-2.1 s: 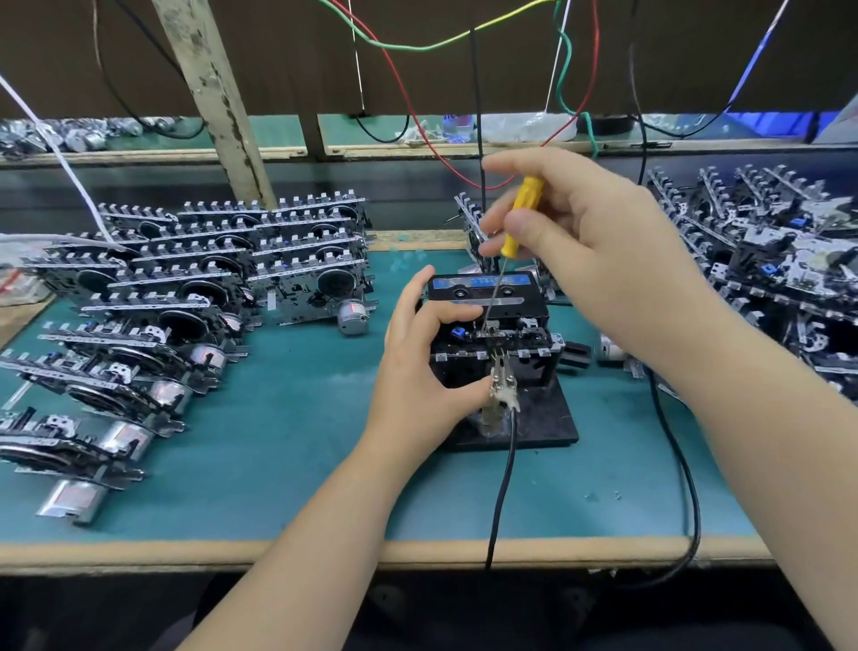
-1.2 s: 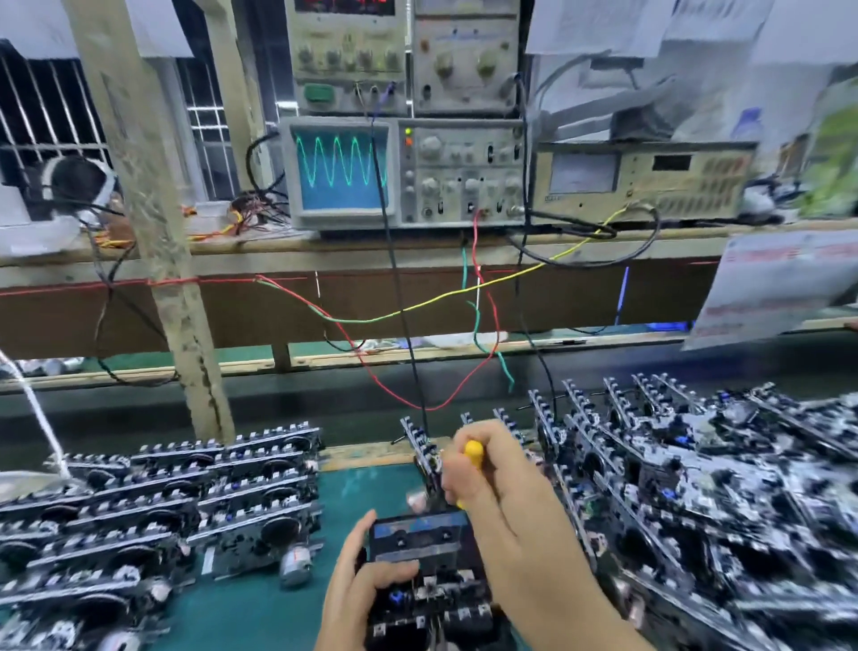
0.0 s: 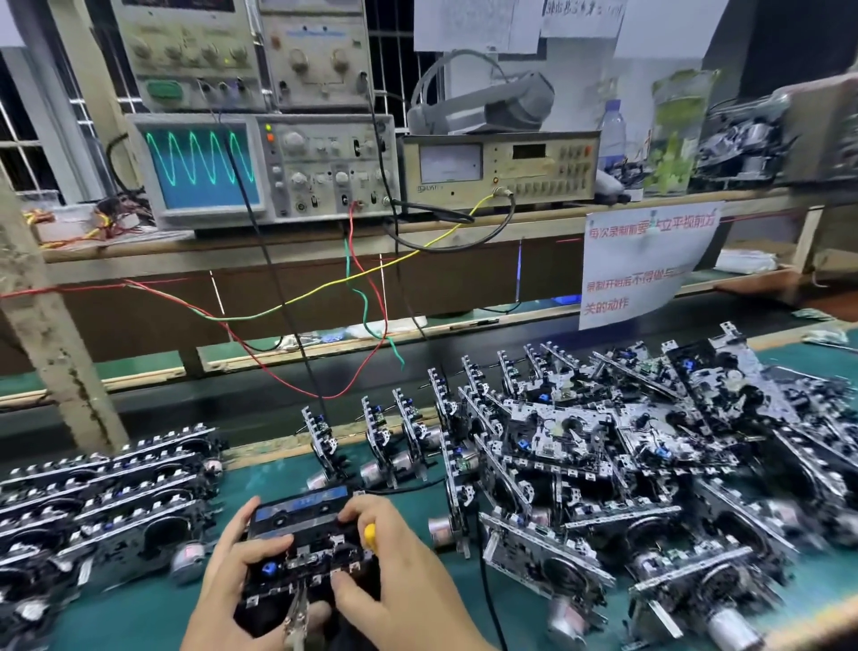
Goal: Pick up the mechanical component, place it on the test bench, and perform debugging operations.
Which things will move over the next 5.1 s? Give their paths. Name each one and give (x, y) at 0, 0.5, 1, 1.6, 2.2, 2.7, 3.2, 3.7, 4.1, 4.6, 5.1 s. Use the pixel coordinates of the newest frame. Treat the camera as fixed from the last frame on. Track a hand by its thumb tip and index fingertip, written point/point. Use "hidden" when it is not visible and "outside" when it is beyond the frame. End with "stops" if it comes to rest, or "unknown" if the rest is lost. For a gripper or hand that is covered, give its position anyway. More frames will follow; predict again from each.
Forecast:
yellow-handled screwdriver: (370, 537) (419, 552) (469, 513) (398, 554) (395, 555) (395, 556) (458, 517) (404, 509) (380, 530) (381, 540) (391, 522)
metal cassette deck mechanism: (306, 553) (321, 551) (299, 495) (219, 617) outside outside (314, 532) (327, 545) (309, 544) (301, 556) (305, 556)
black cassette tape with blue label: (303, 515) (308, 519) (277, 478) hidden hidden hidden (317, 497) (332, 508) (311, 515) (291, 522) (297, 517)
metal test probe with black cable: (298, 617) outside outside outside outside outside outside outside outside (305, 618) (312, 609)
left hand: (350, 614)/(320, 567) (287, 595)/(299, 542) (337, 521)/(309, 416) (226, 633)/(244, 528) (188, 640)/(261, 563) (190, 631)/(267, 561) (356, 570)/(338, 444) (362, 582)/(352, 466) (344, 559)/(331, 452) (335, 616)/(299, 546) (291, 625)/(285, 523)
right hand: (327, 574)/(334, 520) (391, 544)/(409, 548) (487, 502)/(477, 503) (415, 538)/(404, 551) (411, 537)/(406, 542) (411, 545)/(403, 539) (477, 507)/(475, 508) (418, 503)/(404, 507) (341, 545)/(355, 532) (334, 587)/(356, 548) (323, 591)/(339, 533)

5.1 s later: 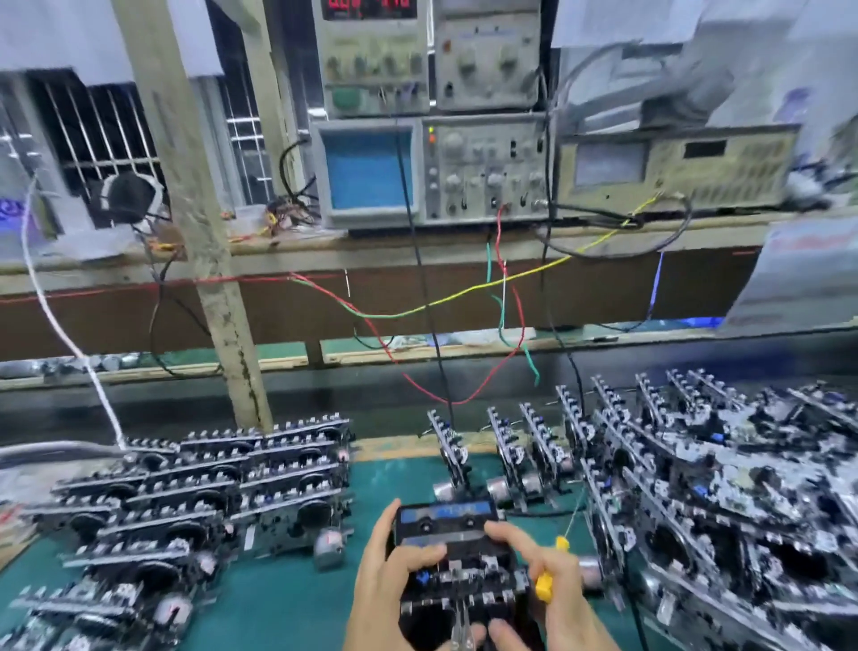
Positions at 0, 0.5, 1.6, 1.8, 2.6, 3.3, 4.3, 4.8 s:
yellow-handled screwdriver: (556, 554) (561, 556) (560, 559) (563, 559) (566, 562) (606, 564) (632, 560) (582, 580)
metal cassette deck mechanism: (456, 569) (460, 574) (462, 572) (461, 573) (463, 574) (460, 570) (428, 557) (382, 639)
metal test probe with black cable: (463, 628) (465, 640) (463, 640) (462, 640) (462, 639) (462, 640) outside outside
left hand: (439, 639)/(427, 528) (493, 640)/(452, 547) outside/(454, 557) outside/(454, 553) (494, 650)/(451, 551) (490, 649)/(454, 550) (418, 506)/(462, 492) (343, 565)/(422, 533)
right hand: (481, 614)/(499, 554) (490, 619)/(509, 560) (493, 602)/(508, 565) (494, 604)/(505, 558) (495, 603)/(508, 567) (549, 580)/(532, 559) (673, 554)/(638, 552) (614, 560)/(593, 578)

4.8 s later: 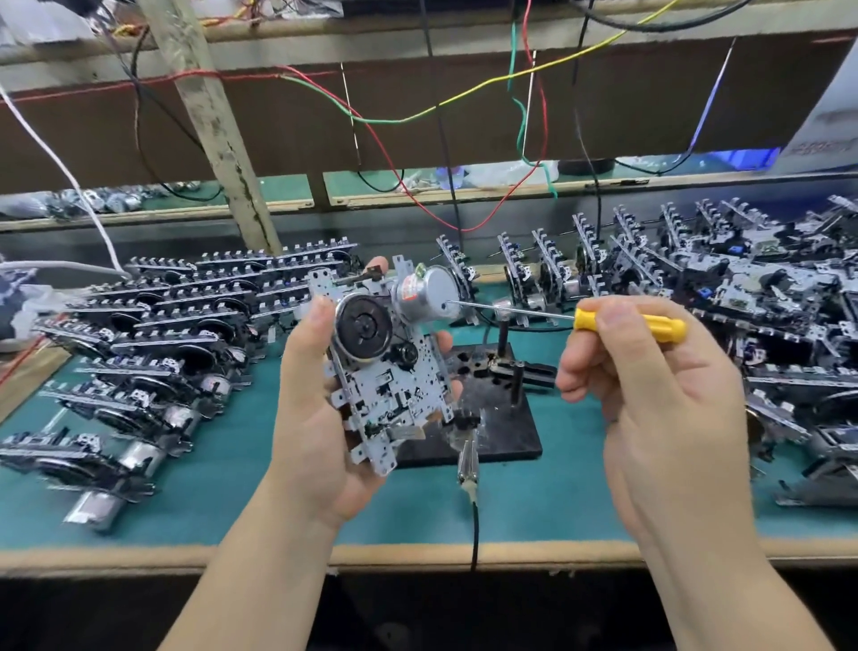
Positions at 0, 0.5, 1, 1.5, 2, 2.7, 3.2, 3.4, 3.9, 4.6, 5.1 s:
yellow-handled screwdriver: (575, 319) (573, 330) (593, 330) (624, 316) (674, 328) (628, 327) (613, 317) (557, 331) (547, 334) (552, 332) (554, 335)
metal cassette deck mechanism: (386, 360) (390, 363) (403, 381) (394, 359) (474, 354) (473, 349) (472, 354) (470, 352) (459, 351) stops
black cassette tape with blue label: hidden hidden hidden hidden (482, 324) (482, 321) (481, 325) (467, 323) (451, 320) stops
metal test probe with black cable: (468, 463) (468, 463) (468, 463) (468, 463) (468, 463) (468, 463) (468, 463) (468, 463) (468, 449) (462, 405) (461, 400)
left hand: (347, 291)/(424, 287) (416, 356)/(396, 300) (401, 347)/(398, 302) (408, 328)/(398, 290) (512, 393)/(497, 291) (505, 386)/(497, 287) (507, 392)/(497, 291) (495, 376)/(483, 266) (484, 424)/(458, 342) (476, 410)/(451, 343) (485, 409)/(453, 338)
right hand: (609, 303)/(586, 314) (604, 305)/(581, 333) (622, 303)/(602, 321) (657, 301)/(634, 308) (717, 315)/(693, 318) (665, 322)/(635, 320) (623, 315)/(604, 317) (517, 335)/(530, 329) (498, 364)/(518, 345) (487, 383)/(509, 344) (493, 381)/(512, 340)

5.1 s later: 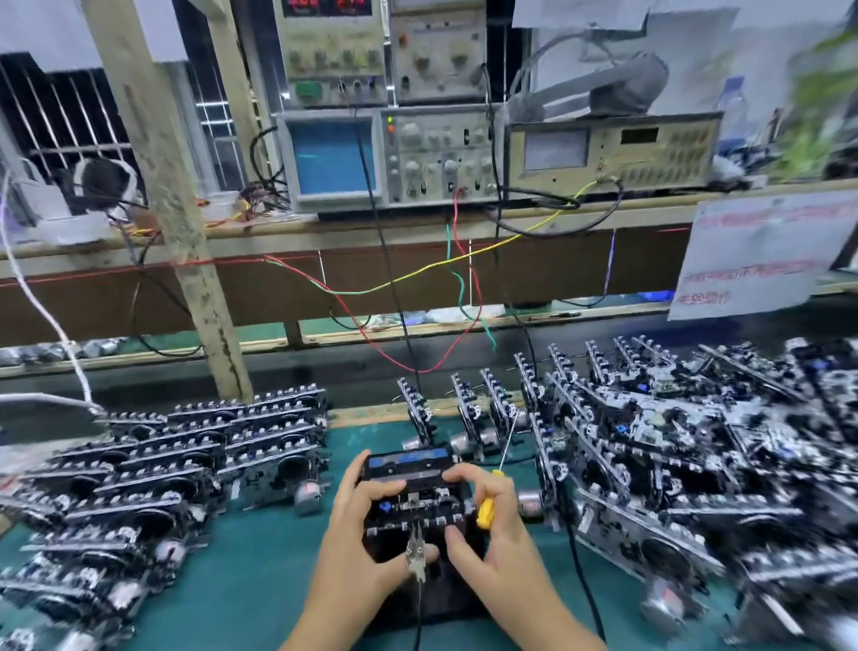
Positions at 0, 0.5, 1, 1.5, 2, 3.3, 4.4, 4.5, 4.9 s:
yellow-handled screwdriver: (496, 479) (492, 487) (495, 484) (495, 482) (477, 456) (486, 461) (496, 494) stops
metal test probe with black cable: (417, 552) (417, 551) (419, 551) (424, 552) (435, 629) (426, 550) (427, 581) (428, 623) (429, 626)
left hand: (441, 559)/(408, 485) (439, 560)/(411, 488) (438, 560)/(411, 490) (428, 554)/(409, 487) (378, 550)/(368, 434) (433, 553)/(414, 496) (425, 564)/(411, 488) (419, 581)/(397, 491) (407, 555)/(411, 508)
right hand: (447, 528)/(457, 489) (446, 537)/(454, 498) (452, 532)/(453, 498) (455, 538)/(452, 495) (460, 532)/(467, 465) (466, 518)/(471, 474) (456, 544)/(468, 523) (458, 543)/(470, 522) (459, 543)/(469, 506)

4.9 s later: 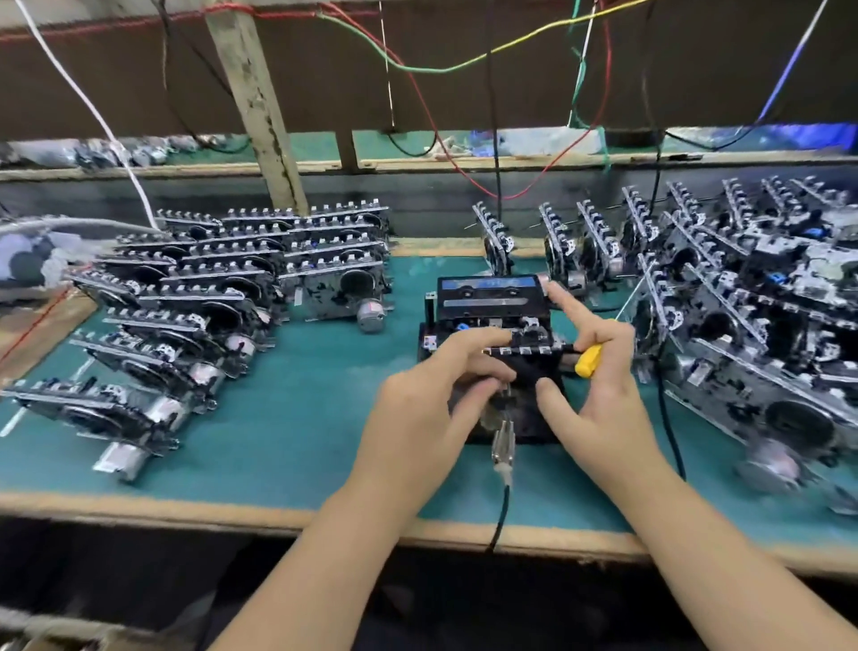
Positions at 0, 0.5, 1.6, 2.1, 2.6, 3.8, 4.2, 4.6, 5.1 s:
yellow-handled screwdriver: (606, 332) (603, 330) (595, 329) (600, 310) (603, 304) (600, 310) (600, 339) (639, 337) (633, 335)
metal test probe with black cable: (504, 446) (503, 445) (499, 388) (495, 383) (482, 379) (488, 378) stops
left hand: (487, 379)/(501, 330) (488, 372)/(504, 330) (514, 382)/(502, 319) (518, 378)/(499, 311) (500, 377)/(497, 311) (510, 383)/(507, 318) (515, 384)/(510, 319) stops
right hand: (543, 377)/(569, 339) (543, 382)/(568, 347) (526, 387)/(544, 333) (531, 360)/(538, 292) (524, 356)/(544, 293) (526, 352)/(548, 296) (519, 378)/(546, 340) (539, 375)/(583, 351) (535, 379)/(576, 348)

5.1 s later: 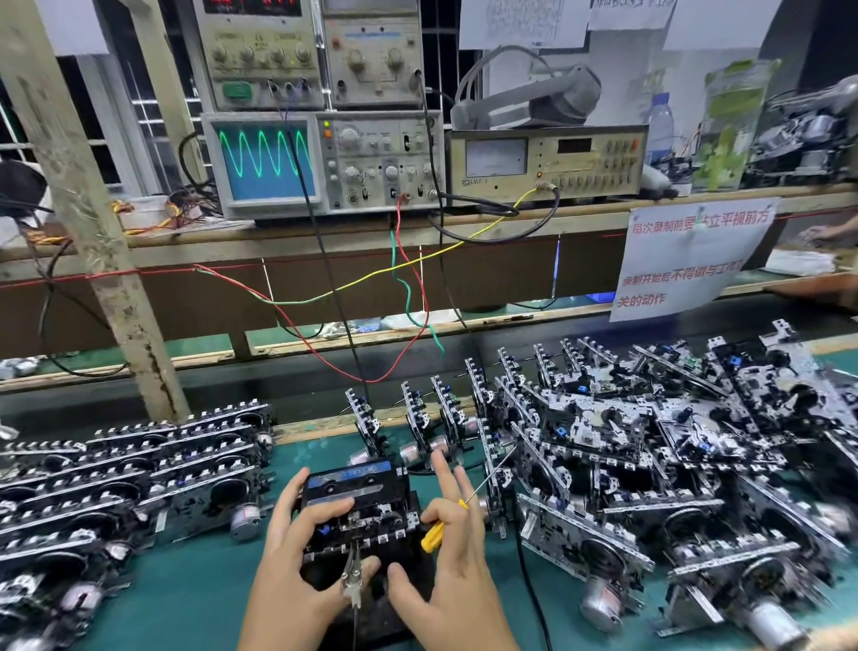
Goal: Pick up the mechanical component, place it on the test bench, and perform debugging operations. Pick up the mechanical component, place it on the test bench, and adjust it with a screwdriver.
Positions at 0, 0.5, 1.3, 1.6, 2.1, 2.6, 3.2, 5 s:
yellow-handled screwdriver: (463, 505) (462, 507) (451, 515) (452, 514) (440, 501) (452, 517) (386, 470) (340, 472)
metal cassette deck mechanism: (358, 521) (359, 521) (361, 519) (359, 518) (355, 522) (346, 521) (340, 520) hidden
black cassette tape with blue label: (350, 486) (351, 486) (351, 486) (349, 486) (331, 502) (327, 466) (258, 594) (182, 604)
metal test probe with black cable: (353, 576) (354, 577) (354, 574) (354, 576) outside stops
left hand: (384, 571)/(367, 508) (382, 571)/(365, 507) (380, 570)/(365, 507) (378, 568)/(360, 507) (339, 550)/(357, 508) (355, 462)/(344, 436) (307, 576)/(300, 538) (186, 502)/(190, 468)
right hand: (392, 566)/(415, 530) (390, 564)/(420, 521) (389, 561)/(421, 530) (391, 554)/(423, 523) (381, 530)/(423, 520) (395, 558)/(430, 539) (390, 533)/(373, 514) (283, 566)/(302, 531)

